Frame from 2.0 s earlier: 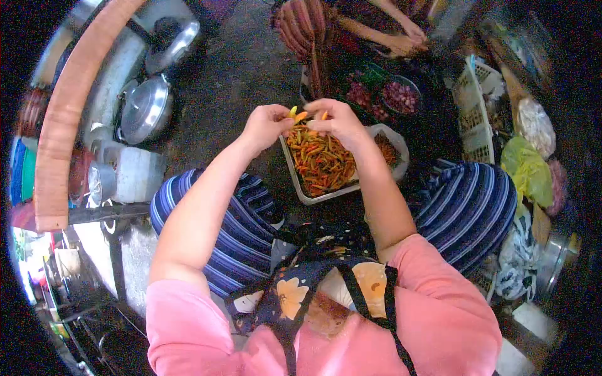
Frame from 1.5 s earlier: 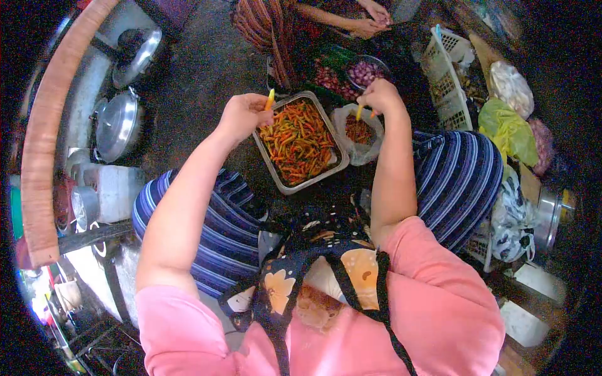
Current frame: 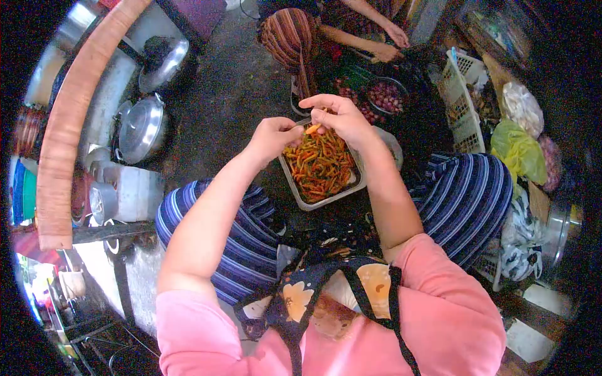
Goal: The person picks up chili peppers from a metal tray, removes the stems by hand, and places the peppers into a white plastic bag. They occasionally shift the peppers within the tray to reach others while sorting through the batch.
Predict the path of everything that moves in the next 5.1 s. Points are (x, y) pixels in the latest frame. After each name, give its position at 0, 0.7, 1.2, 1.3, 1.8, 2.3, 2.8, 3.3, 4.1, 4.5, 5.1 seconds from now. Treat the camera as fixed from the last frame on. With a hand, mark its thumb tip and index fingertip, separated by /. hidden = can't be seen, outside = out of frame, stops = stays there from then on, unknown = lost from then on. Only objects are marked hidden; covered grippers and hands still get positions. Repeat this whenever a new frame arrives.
orange chili pepper: (312, 129) (306, 112) (304, 114) (305, 116) hidden hidden hidden hidden hidden hidden hidden
yellow-orange chili pepper: hidden hidden hidden hidden hidden hidden hidden (278, 106) (287, 110) stops
handful of orange and yellow chili peppers: hidden hidden hidden hidden hidden hidden (322, 141) (307, 130) (316, 116) (317, 112) (316, 128)
left hand: (304, 131)/(299, 137) (295, 122)/(295, 128) (293, 123)/(293, 123) (295, 125)/(296, 124) (307, 141)/(305, 141) (307, 149)/(302, 145) (301, 142)/(296, 142) (289, 113)/(292, 117) (293, 123)/(292, 118) (297, 122)/(295, 126) (297, 124)/(294, 127)
right hand: (312, 114)/(303, 106) (305, 107)/(304, 99) (307, 106)/(301, 107) (310, 109)/(304, 109) (333, 158)/(334, 151) (328, 168)/(329, 161) (321, 136)/(322, 135) (307, 117)/(305, 115) (295, 119)/(300, 116) (304, 109)/(302, 112) (313, 111)/(306, 113)

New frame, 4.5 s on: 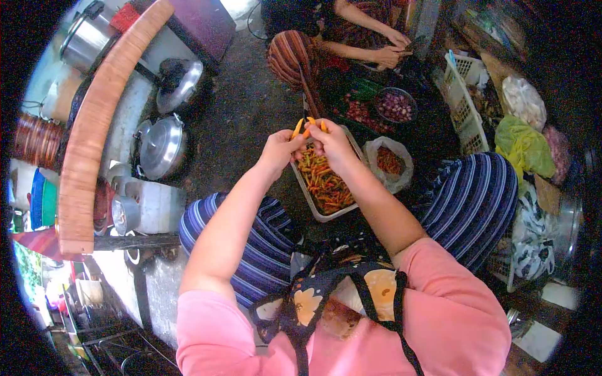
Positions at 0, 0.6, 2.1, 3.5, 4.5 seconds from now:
handful of orange and yellow chili peppers: (322, 127) (323, 141) hidden (325, 153) (293, 134)
left hand: (305, 137)/(303, 141) (304, 139)/(302, 142) (321, 171)/(325, 166) (358, 317)/(373, 288) (280, 148)/(279, 153)
right hand: (310, 125)/(308, 128) (318, 126)/(313, 129) (344, 177)/(347, 170) (315, 156)/(324, 148) (286, 132)/(286, 134)

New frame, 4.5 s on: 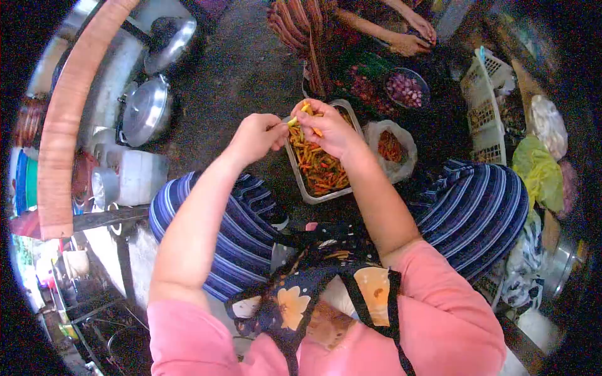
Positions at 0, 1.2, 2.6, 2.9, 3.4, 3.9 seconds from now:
handful of orange and yellow chili peppers: (307, 116) hidden (311, 133) (310, 124) (332, 133) hidden
left hand: (287, 129)/(285, 134) (312, 151)/(313, 136) (293, 130)/(288, 130) (292, 126)/(290, 129) (306, 142)/(303, 134) (313, 147)/(308, 136)
right hand: (299, 112)/(298, 114) (334, 163)/(340, 153) (306, 123)/(308, 130) (298, 119)/(301, 123) (325, 127)/(323, 127) (330, 169)/(338, 161)

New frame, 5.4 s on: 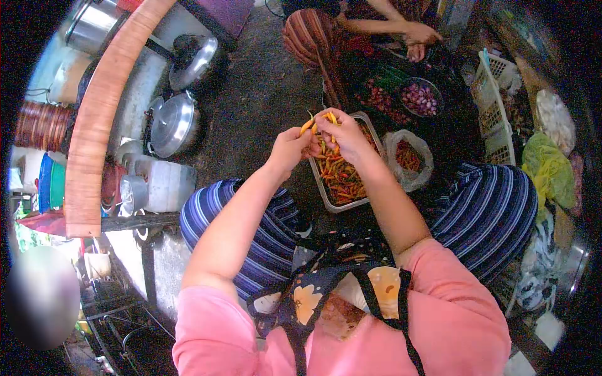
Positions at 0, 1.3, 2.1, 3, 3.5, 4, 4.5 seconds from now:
handful of orange and yellow chili peppers: (330, 124) (322, 135) (331, 117) (354, 129) (342, 134) (329, 139) (327, 147)
left hand: (311, 130)/(316, 137) (303, 145)/(301, 146) (310, 131)/(313, 132) (320, 156)/(321, 141) (321, 163)/(320, 144) (320, 151)/(319, 134) (311, 150)/(309, 146)
right hand: (318, 119)/(320, 121) (307, 147)/(313, 146) (318, 116)/(321, 120) (344, 125)/(344, 133) (365, 183)/(370, 176) (320, 142)/(318, 147) (316, 153)/(318, 158)

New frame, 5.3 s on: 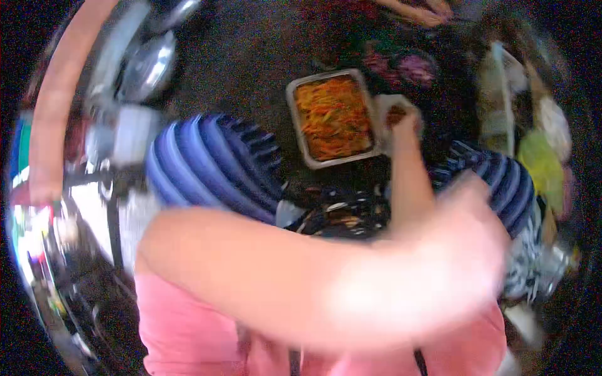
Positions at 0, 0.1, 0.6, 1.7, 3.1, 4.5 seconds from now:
bunch of long yellow-orange chili peppers: hidden hidden hidden hidden (310, 89) (305, 75)
left hand: (427, 242)/(448, 220) (424, 282)/(449, 261) (386, 307)/(403, 282) (286, 100)/(302, 84) (309, 91)/(309, 96) (295, 75)/(291, 78)
right hand: (399, 104)/(393, 102) (393, 104)/(387, 103) (367, 118)/(363, 121) (333, 154)/(347, 130) (312, 82)/(309, 77) (322, 75)/(322, 71)

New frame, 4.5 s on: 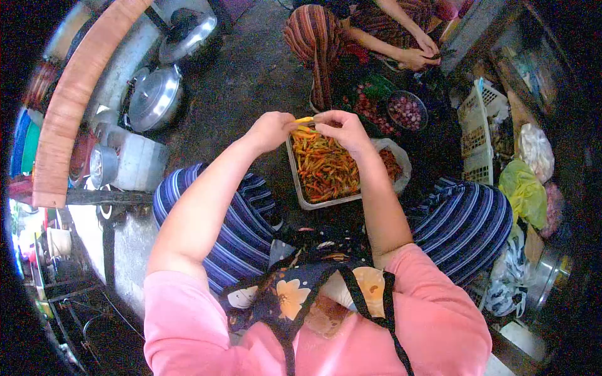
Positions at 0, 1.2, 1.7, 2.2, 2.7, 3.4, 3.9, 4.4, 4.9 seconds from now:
right hand: (317, 126)/(317, 121) (315, 123)/(312, 116) (315, 125)/(314, 119) (318, 122)/(318, 116) (317, 126)/(317, 111) (334, 110)/(328, 106) (318, 118)/(317, 120) (320, 125)/(320, 119) (331, 118)/(325, 116)

